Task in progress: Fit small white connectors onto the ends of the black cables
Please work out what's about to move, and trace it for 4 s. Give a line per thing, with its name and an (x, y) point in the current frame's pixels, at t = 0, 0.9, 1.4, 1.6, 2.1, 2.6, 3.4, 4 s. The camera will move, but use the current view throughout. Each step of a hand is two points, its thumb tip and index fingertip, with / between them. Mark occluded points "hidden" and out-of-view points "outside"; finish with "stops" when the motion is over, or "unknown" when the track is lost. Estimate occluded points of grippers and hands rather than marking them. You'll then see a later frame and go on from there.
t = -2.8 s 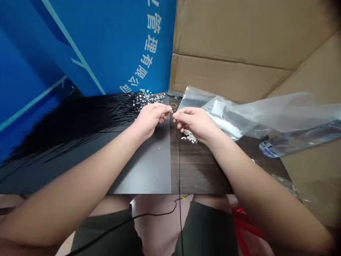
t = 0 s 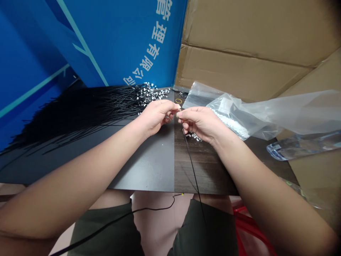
thin black cable: (194, 172) (198, 168) (199, 169) (199, 169) (201, 169) stops

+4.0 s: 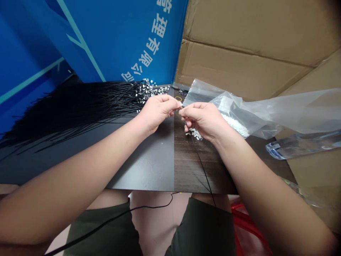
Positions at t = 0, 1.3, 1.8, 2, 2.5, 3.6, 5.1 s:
thin black cable: (203, 167) (190, 168) (183, 171) (177, 173) (174, 171) (161, 169) (152, 167)
right hand: (179, 114)/(186, 116) (182, 108)/(180, 105) (182, 108)/(180, 108) (185, 104)/(183, 105) (186, 103)/(184, 105) (184, 104)/(182, 107) (186, 102)/(184, 104)

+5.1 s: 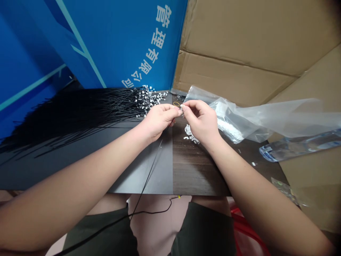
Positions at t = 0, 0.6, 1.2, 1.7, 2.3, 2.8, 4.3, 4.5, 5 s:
left hand: (183, 114)/(177, 118) (183, 113)/(177, 116) (182, 115)/(175, 118) (182, 114)/(176, 117) (188, 118)/(182, 124) (144, 87)/(144, 89) (185, 127)/(182, 133) (184, 127)/(182, 133) (173, 113)/(172, 119)
right hand: (184, 108)/(182, 110) (184, 109)/(182, 111) (183, 109)/(181, 111) (183, 109)/(181, 111) (188, 105)/(188, 102) (204, 99)/(200, 100) (180, 101)/(181, 102) (180, 100)/(180, 99) (198, 35)/(201, 32)

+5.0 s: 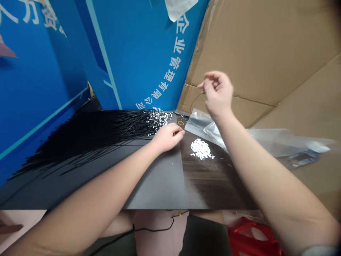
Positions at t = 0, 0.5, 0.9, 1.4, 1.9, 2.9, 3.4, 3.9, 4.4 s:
thin black cable: (192, 105) (291, 146) (220, 170) (212, 184) (206, 183) (209, 185) (210, 183) (211, 180) (208, 182)
small white connector: hidden hidden hidden (187, 133) (189, 130) (190, 134) (190, 134) (190, 132) (195, 138)
left hand: (183, 133)/(182, 138) (193, 149)/(190, 147) (195, 151)/(192, 152) (193, 133)/(183, 133) (193, 132)/(184, 128) (193, 136)/(186, 133) (194, 136)/(187, 137) (193, 132)/(186, 134) (198, 139)/(194, 140)
right hand: (205, 81)/(206, 79) (323, 71)/(309, 75) (231, 110)/(223, 115) (200, 127)/(199, 128) (191, 131)/(191, 132) (191, 134)/(190, 135) (192, 135)/(190, 136) (195, 131)/(192, 132) (196, 130)/(194, 132)

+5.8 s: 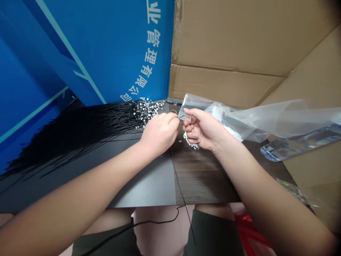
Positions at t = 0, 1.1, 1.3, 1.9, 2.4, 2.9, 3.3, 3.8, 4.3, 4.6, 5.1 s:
thin black cable: (176, 176) (170, 190) (173, 191) (183, 179) (181, 178) (180, 181) (181, 186) (182, 184) (185, 183) (184, 185) (187, 181)
small white connector: hidden (187, 140) (188, 142) (180, 125) (180, 122) (174, 122) (174, 124) (175, 121) (176, 122) (175, 122) (173, 121)
left hand: (176, 125)/(176, 129) (190, 143)/(188, 144) (189, 145)/(189, 145) (182, 125)/(179, 127) (181, 123)/(178, 126) (175, 122)/(174, 124) (174, 124)/(173, 124) (176, 123)/(174, 124) (177, 121)/(174, 125) (176, 124)/(174, 125) (173, 122)/(171, 123)
right hand: (182, 109)/(187, 123) (201, 143)/(209, 148) (201, 145)/(207, 148) (181, 116)/(181, 121) (183, 113)/(185, 116) (172, 126)/(175, 130) (172, 125)/(176, 129) (176, 122)/(177, 124) (178, 121)/(179, 124) (177, 121)/(179, 124) (169, 127)/(173, 131)

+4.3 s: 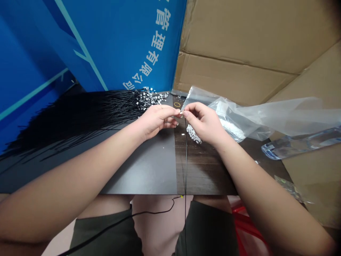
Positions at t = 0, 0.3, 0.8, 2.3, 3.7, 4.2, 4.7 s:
thin black cable: (186, 174) (185, 176) (190, 172) (196, 168) (201, 170) (206, 173) (205, 170)
right hand: (183, 113)/(184, 116) (182, 113)/(184, 116) (174, 118)/(178, 123) (177, 114)/(176, 117) (178, 118)/(181, 119) (177, 116)/(180, 118) (177, 118)/(180, 121)

